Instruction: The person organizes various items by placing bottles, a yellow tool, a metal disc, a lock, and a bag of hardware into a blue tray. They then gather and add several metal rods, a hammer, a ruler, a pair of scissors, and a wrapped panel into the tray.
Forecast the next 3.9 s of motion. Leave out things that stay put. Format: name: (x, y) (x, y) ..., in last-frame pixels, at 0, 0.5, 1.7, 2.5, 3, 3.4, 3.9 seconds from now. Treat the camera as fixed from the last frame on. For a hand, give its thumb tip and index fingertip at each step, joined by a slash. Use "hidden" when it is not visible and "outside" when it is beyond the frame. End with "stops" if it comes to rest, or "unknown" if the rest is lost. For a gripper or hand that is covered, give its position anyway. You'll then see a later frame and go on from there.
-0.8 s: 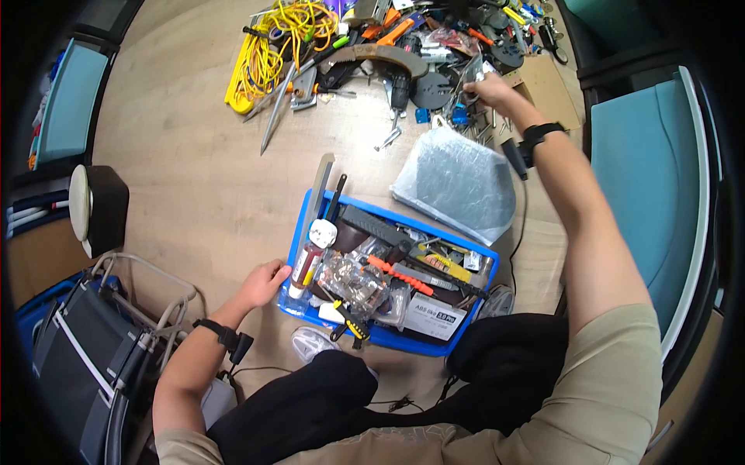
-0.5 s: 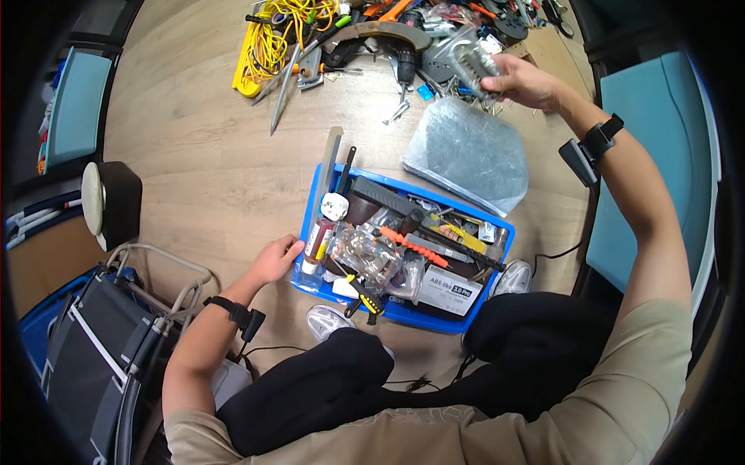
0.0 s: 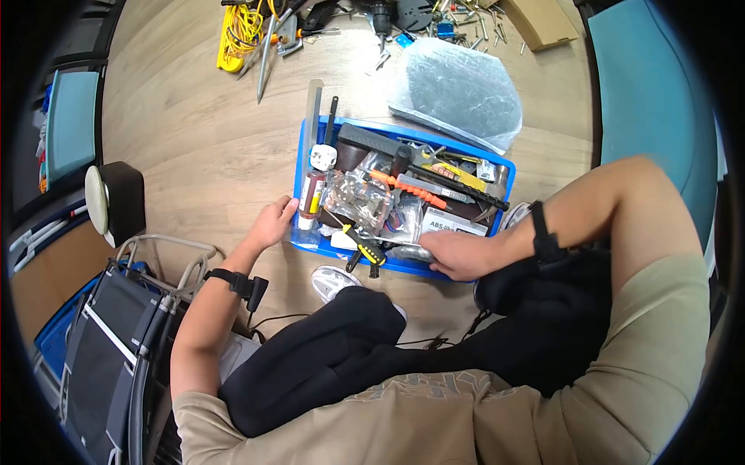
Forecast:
blue plastic tray of tools: (400, 200) (400, 200) (399, 199) (384, 218) (397, 214) (395, 212) (388, 216)
small bent metal rods: (382, 59) (382, 59) (382, 59) (382, 59) (381, 71) (370, 72) hidden
left hand: (296, 201)/(293, 212) (295, 200)/(296, 205) (295, 171)/(306, 180) (272, 206)/(290, 215) (281, 205)/(294, 223) stops
right hand: (434, 270)/(425, 249) (420, 261)/(421, 245) (492, 165)/(501, 156) (455, 144)/(484, 141) (387, 64)/(375, 60) (372, 74)/(371, 63) (434, 153)/(434, 140)

